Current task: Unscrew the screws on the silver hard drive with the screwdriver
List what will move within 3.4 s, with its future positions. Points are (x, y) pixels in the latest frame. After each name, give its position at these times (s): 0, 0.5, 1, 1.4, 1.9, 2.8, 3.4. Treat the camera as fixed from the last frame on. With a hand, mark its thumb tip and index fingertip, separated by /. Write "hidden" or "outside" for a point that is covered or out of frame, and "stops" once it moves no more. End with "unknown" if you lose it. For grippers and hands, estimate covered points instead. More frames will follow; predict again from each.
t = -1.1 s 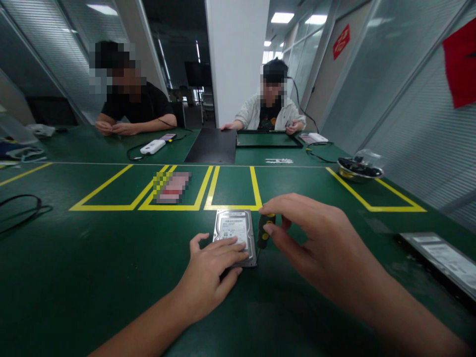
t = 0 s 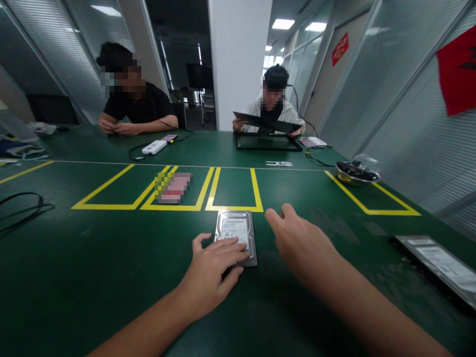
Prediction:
silver hard drive: (235, 237) (236, 237) (235, 237) (235, 237) (235, 237) (239, 247) (244, 250)
left hand: (238, 267)/(253, 255) (238, 267)/(252, 258) (239, 271)/(254, 256) (236, 265)/(239, 231) (209, 231)/(213, 207) (219, 254)/(222, 213) (220, 259)/(220, 219)
right hand: (288, 230)/(274, 225) (284, 252)/(271, 241) (283, 252)/(273, 244) (283, 248)/(277, 240) (274, 238)/(275, 233) (226, 277)/(239, 225) (238, 275)/(242, 225)

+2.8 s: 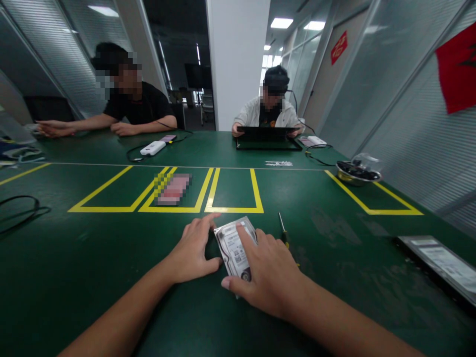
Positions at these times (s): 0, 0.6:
right hand: (226, 282)/(238, 227) (238, 279)/(241, 228)

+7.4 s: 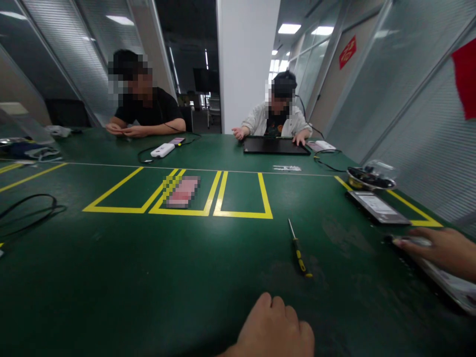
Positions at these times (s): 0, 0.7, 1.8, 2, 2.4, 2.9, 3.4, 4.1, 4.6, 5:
left hand: (305, 339)/(290, 337) (324, 348)/(306, 343) (323, 345)/(305, 343) (321, 344)/(305, 342) (320, 343)/(305, 343) (322, 344)/(304, 342) (322, 345)/(304, 341) (321, 346)/(304, 342) stops
right hand: (398, 244)/(406, 242) (392, 233)/(395, 239) (392, 232)/(395, 239) unknown

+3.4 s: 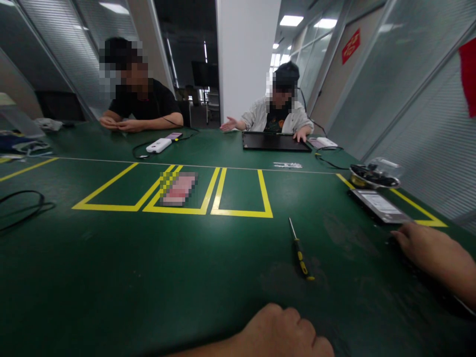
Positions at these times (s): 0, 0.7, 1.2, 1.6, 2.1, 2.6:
right hand: (393, 232)/(402, 243) (393, 234)/(398, 239) (394, 235)/(394, 237) (394, 234)/(397, 238) (396, 235)/(398, 239) (409, 242)/(390, 235)

